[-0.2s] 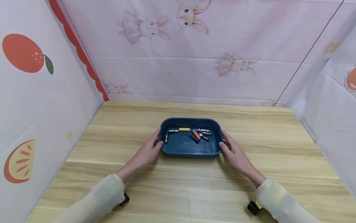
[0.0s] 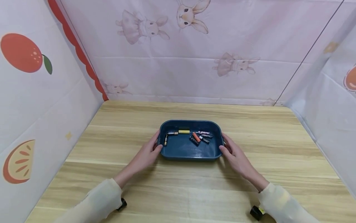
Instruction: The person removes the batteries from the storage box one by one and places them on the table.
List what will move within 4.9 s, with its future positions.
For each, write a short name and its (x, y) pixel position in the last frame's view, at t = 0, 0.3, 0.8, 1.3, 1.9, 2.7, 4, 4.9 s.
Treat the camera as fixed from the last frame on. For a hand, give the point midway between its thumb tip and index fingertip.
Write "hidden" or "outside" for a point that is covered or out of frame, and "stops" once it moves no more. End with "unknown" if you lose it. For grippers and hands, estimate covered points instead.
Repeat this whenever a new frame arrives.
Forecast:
dark blue plastic storage box: (191, 140) (190, 145) (185, 154) (177, 161) (174, 164) (173, 164) hidden (174, 163)
black and silver battery: (204, 140) (204, 144) (201, 152) (195, 159) (192, 161) (192, 161) (187, 160) (208, 133)
black battery: (194, 141) (193, 146) (190, 154) (183, 161) (179, 165) stops
orange battery: (196, 138) (195, 142) (192, 150) (186, 156) stops
yellow battery: (184, 131) (183, 136) (179, 143) (173, 148) (170, 150) stops
left hand: (159, 136) (157, 141) (151, 150) (143, 158) (139, 160) (139, 159) unknown
right hand: (218, 139) (217, 145) (214, 154) (208, 162) (204, 164) (191, 151) (186, 163) (204, 134)

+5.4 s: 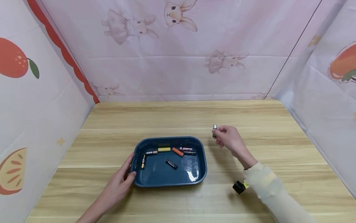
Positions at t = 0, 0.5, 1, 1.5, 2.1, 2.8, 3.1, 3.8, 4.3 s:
black and silver battery: (215, 131) (213, 139) (211, 142) stops
right hand: (210, 133) (209, 141) (207, 144) (207, 145) (206, 146) (205, 132) (195, 135) (168, 159) (167, 163)

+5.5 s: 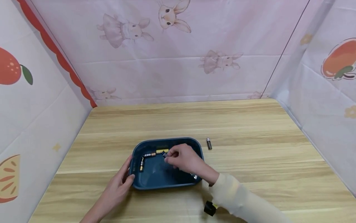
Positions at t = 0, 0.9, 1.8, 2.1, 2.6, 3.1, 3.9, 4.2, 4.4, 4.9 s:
black battery: (166, 156) (209, 114) (219, 136) (217, 140) (216, 142) stops
right hand: (164, 160) (206, 118) (215, 138) (213, 142) (212, 145) (212, 146) (213, 143) (210, 134) (204, 130) (180, 140)

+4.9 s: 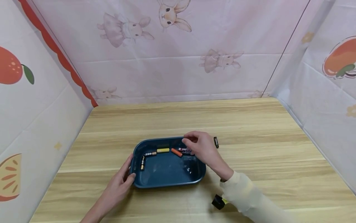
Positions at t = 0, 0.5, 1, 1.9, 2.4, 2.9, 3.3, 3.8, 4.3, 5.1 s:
orange battery: (176, 152) (177, 152) (175, 153) (176, 142) (198, 120) (222, 108) (233, 113) (228, 130) (225, 138) (223, 141)
right hand: (180, 139) (174, 149) (172, 155) (174, 146) (195, 125) (219, 113) (228, 116) (226, 133) (221, 141) (220, 144)

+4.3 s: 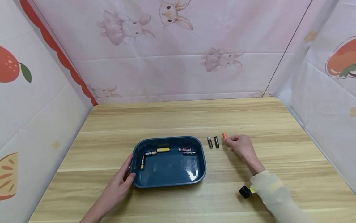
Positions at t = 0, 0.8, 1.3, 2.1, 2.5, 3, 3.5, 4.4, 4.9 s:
right hand: (222, 141) (220, 144) (221, 141) (222, 141) (222, 136) (199, 137) (176, 145) (161, 151) (163, 157)

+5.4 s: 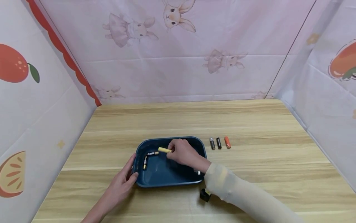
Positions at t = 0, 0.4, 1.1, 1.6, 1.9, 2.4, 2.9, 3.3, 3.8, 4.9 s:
yellow battery: (165, 150) (171, 143) (205, 127) (227, 123) (232, 128) (237, 137) (236, 140) (233, 142) stops
right hand: (166, 153) (171, 142) (201, 123) (222, 123) (228, 127) (233, 135) (232, 139) (230, 141) (230, 141) (232, 139)

